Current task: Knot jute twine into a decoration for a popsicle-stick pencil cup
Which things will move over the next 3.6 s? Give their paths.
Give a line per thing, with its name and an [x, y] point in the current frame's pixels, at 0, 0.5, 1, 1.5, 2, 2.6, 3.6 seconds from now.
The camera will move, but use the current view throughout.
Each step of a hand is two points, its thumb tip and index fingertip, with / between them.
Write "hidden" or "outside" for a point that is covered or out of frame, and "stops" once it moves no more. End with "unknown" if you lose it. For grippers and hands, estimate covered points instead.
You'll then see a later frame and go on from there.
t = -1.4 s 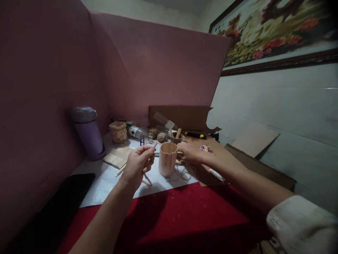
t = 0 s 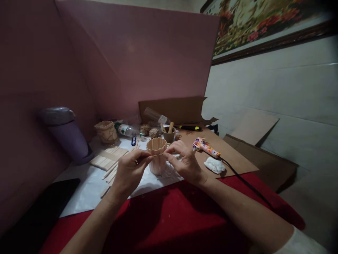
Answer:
piece of jute twine: [158, 155] [158, 158] [158, 157] [159, 154] [159, 153] [160, 150] [162, 148]
left hand: [153, 159]/[153, 158] [151, 159]/[151, 160] [149, 157]/[151, 145] [151, 155]/[152, 150] [152, 155]/[153, 151] [153, 154]/[154, 152] [154, 152]/[156, 149]
right hand: [166, 154]/[166, 158] [166, 158]/[167, 161] [166, 157]/[167, 159] [166, 156]/[166, 157] [167, 153]/[167, 155] [167, 150]/[167, 152] [167, 148]/[161, 139]

